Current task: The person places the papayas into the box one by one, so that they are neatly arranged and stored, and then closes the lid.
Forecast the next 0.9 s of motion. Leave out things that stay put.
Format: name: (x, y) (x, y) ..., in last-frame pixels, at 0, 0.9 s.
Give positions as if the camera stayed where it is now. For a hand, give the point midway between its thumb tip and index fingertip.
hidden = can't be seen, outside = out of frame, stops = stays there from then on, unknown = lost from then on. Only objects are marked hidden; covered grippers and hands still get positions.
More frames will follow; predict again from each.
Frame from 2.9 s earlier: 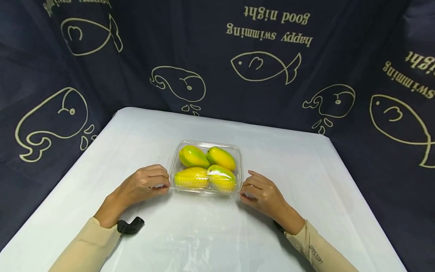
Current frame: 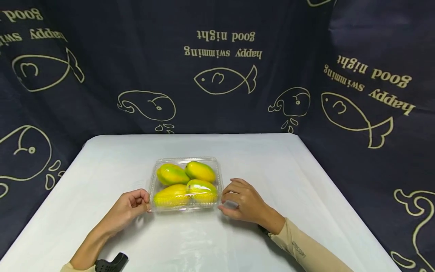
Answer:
left hand: (148, 207) (143, 194)

